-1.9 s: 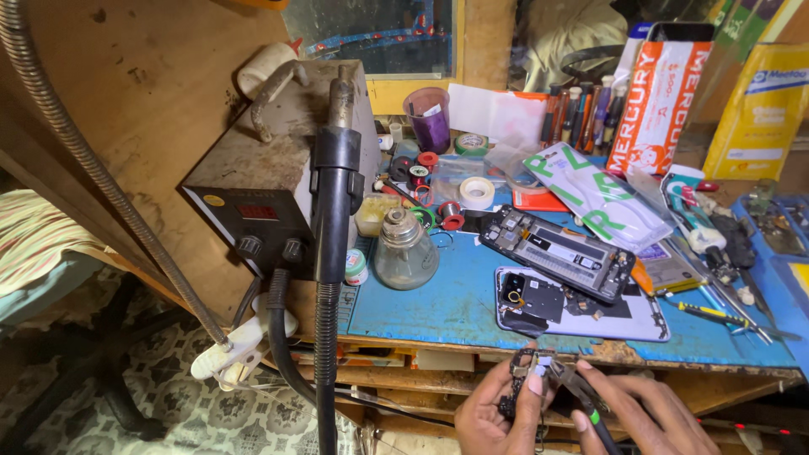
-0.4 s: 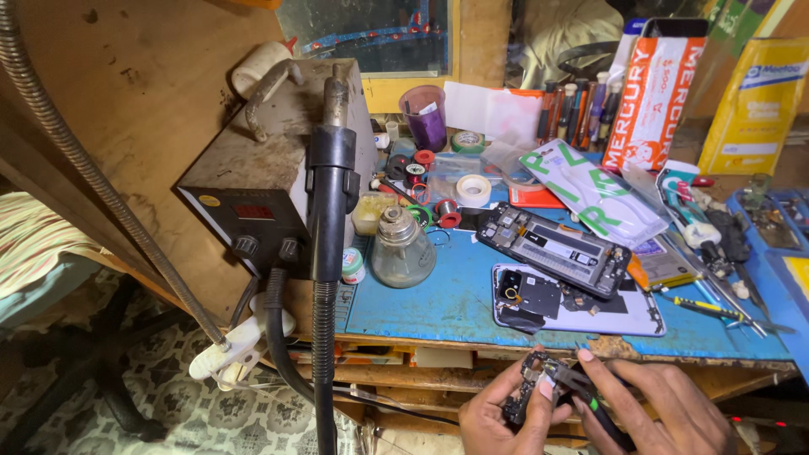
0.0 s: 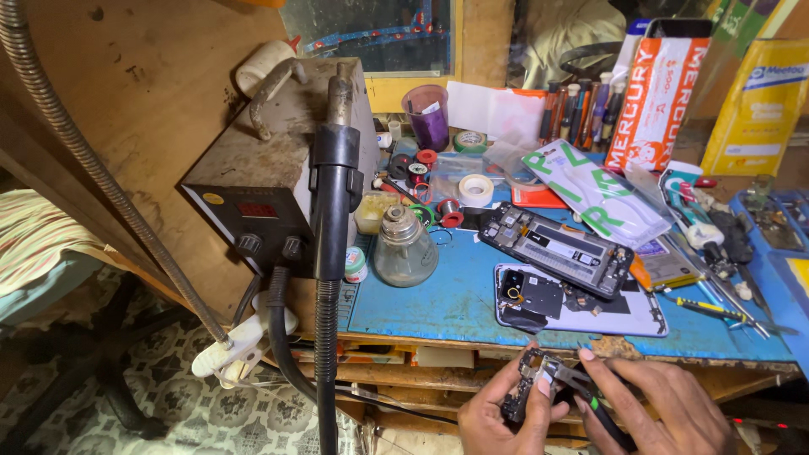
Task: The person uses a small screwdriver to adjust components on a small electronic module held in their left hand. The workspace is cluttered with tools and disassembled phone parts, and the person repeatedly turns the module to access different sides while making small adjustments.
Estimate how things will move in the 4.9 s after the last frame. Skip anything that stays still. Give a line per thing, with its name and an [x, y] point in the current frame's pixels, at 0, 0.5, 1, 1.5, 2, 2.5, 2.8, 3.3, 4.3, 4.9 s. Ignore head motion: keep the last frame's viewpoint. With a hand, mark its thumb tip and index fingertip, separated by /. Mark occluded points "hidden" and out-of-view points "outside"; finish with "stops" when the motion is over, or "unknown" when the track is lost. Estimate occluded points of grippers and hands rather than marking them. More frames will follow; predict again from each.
small phone circuit board: [528, 383] [526, 382] [530, 385] [525, 380] [501, 360] [515, 378] [520, 379] [534, 382] stops
black and green cutting pliers: [592, 399] [591, 397] [595, 400] [652, 389] [591, 408] [587, 425] [606, 423] [584, 409] stops
left hand: [542, 380]/[532, 341] [541, 379]/[534, 342] [547, 382]/[540, 347] [534, 374]/[530, 355] [513, 374]/[528, 357] [536, 379]/[548, 389] [525, 372]/[533, 348] [546, 383]/[542, 344] stops
right hand: [593, 400]/[591, 354] [593, 402]/[589, 354] [595, 405]/[590, 358] [645, 383]/[641, 352] [596, 423]/[592, 365] [600, 436]/[588, 371] [604, 429]/[601, 368] [593, 427]/[590, 368] [585, 424]/[588, 368] [592, 424]/[588, 366]

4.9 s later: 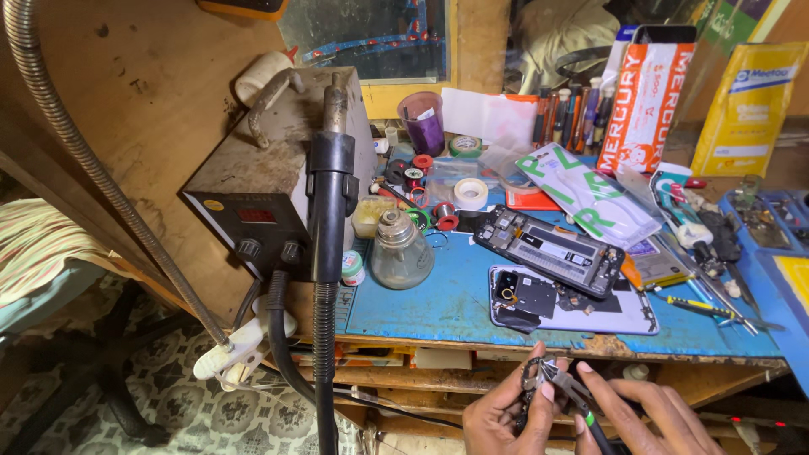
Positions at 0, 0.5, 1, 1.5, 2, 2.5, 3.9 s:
black and green cutting pliers: [584, 407] [584, 407] [593, 411] [584, 410] [589, 407] [618, 407] [582, 402]
right hand: [590, 424]/[585, 367] [589, 420]/[584, 365] [595, 417]/[591, 372] [586, 412]/[588, 380] [590, 415]/[593, 374] [608, 414]/[599, 364] [581, 415]/[578, 362]

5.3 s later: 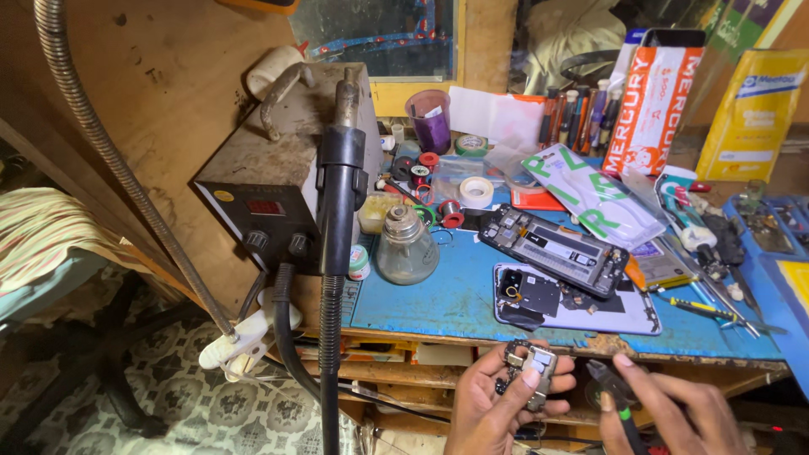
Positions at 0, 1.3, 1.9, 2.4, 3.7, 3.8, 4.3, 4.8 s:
black and green cutting pliers: [618, 399] [573, 400] [580, 400] [578, 399] [584, 401] stops
left hand: [534, 368]/[543, 346] [534, 375]/[542, 360] [538, 374]/[550, 360] [536, 372]/[545, 362] [528, 364]/[538, 356] [529, 365]/[538, 357] [538, 373]/[546, 362] [540, 373]/[548, 362]
right hand: [610, 406]/[622, 366] [578, 416]/[576, 362] [579, 415]/[579, 366] [577, 416]/[579, 372] [582, 409]/[584, 360] [581, 407]/[585, 359] [586, 410]/[587, 356] [585, 411]/[586, 366]

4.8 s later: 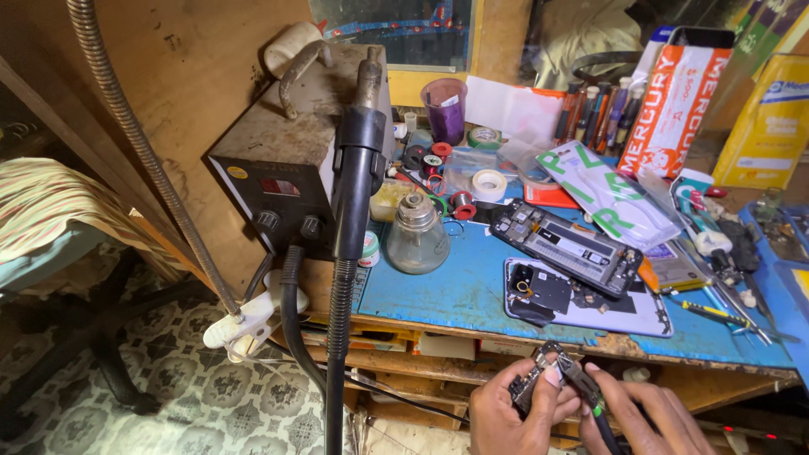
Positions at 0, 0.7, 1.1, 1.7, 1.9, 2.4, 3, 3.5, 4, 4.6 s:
small phone circuit board: [535, 375] [531, 375] [528, 366] [527, 365] [530, 367] [533, 371] [529, 374] [527, 377] [529, 359] [541, 370]
black and green cutting pliers: [593, 401] [591, 402] [618, 395] [593, 397] [594, 397] [591, 396] [587, 397] [588, 404] [630, 388] [641, 396]
left hand: [550, 371]/[557, 360] [545, 371]/[550, 364] [540, 364]/[541, 340] [537, 362]/[541, 346] [541, 365]/[547, 349] [548, 368]/[553, 355] [542, 366]/[551, 362] [540, 368]/[546, 366] [537, 361]/[544, 345] [549, 370]/[557, 354]
right hand: [591, 412]/[595, 367] [590, 404]/[595, 374] [607, 408]/[623, 358] [591, 404]/[592, 354] [591, 402]/[593, 353] [590, 402]/[591, 353] [589, 405]/[588, 364] [590, 406]/[588, 373] [614, 393]/[632, 352] [609, 392]/[620, 365]

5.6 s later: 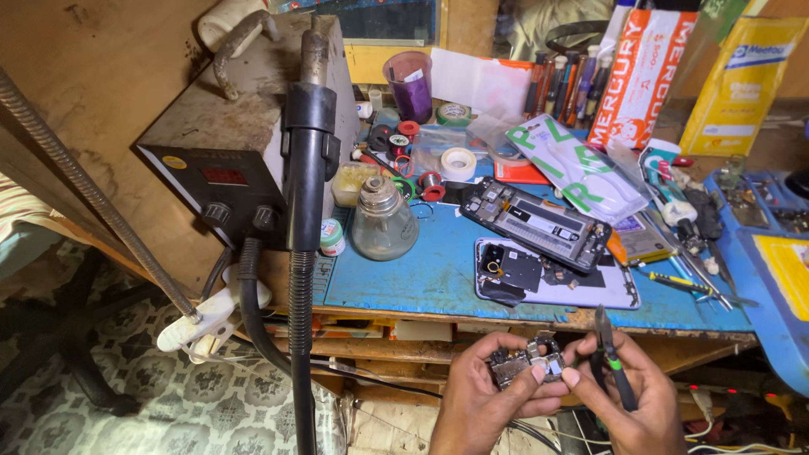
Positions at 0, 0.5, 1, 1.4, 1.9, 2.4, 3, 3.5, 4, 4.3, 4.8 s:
small phone circuit board: [526, 363] [503, 347] [501, 350] [506, 351] [524, 366] [542, 369] [504, 351] [506, 354] stops
black and green cutting pliers: [612, 358] [579, 380] [575, 379] [573, 379] [635, 371] [612, 370] [561, 382] stops
left hand: [534, 366]/[531, 349] [514, 347]/[518, 333] [511, 346]/[525, 341] [517, 348]/[529, 341] [539, 370]/[544, 355] [546, 374]/[547, 357] [512, 350]/[528, 338] [514, 351]/[525, 336] [517, 351]/[520, 348] [519, 354]/[519, 345] [521, 355]/[524, 350]
right hand: [575, 378]/[583, 349] [574, 387]/[580, 340] [570, 388]/[575, 339] [567, 388]/[572, 338] [602, 372]/[608, 343] [592, 380]/[602, 343] [556, 386]/[561, 340] [559, 385]/[562, 341] [555, 385]/[558, 343] [556, 383]/[562, 341] [566, 386]/[565, 347]

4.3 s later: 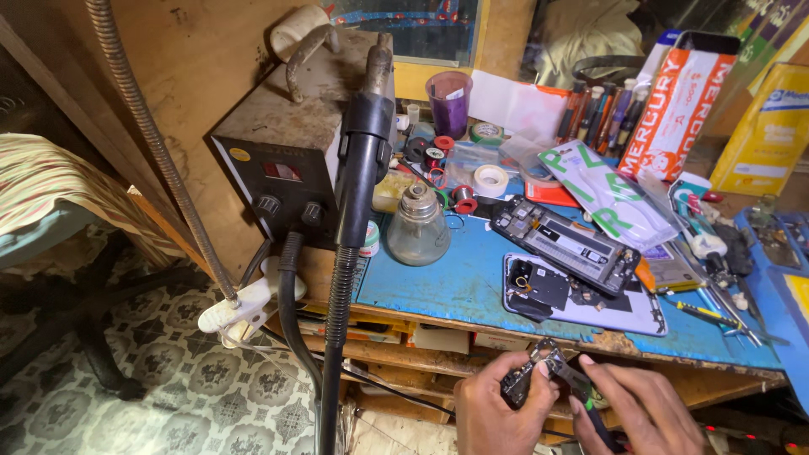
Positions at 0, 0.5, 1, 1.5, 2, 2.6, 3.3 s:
small phone circuit board: [528, 372] [530, 373] [531, 375] [537, 377] [532, 354] [567, 381] [539, 362]
black and green cutting pliers: [587, 398] [587, 398] [590, 402] [596, 406] [614, 392] [653, 414] [619, 391]
left hand: [543, 367]/[542, 360] [545, 369]/[548, 364] [547, 369]/[549, 370] [548, 369]/[553, 370] [535, 360]/[538, 344] [569, 389]/[567, 366] [542, 364]/[547, 341]
right hand: [577, 400]/[587, 358] [586, 405]/[589, 366] [587, 402]/[591, 374] [596, 400]/[601, 379] [602, 396]/[623, 362] [613, 406]/[635, 377] [603, 392]/[616, 358]

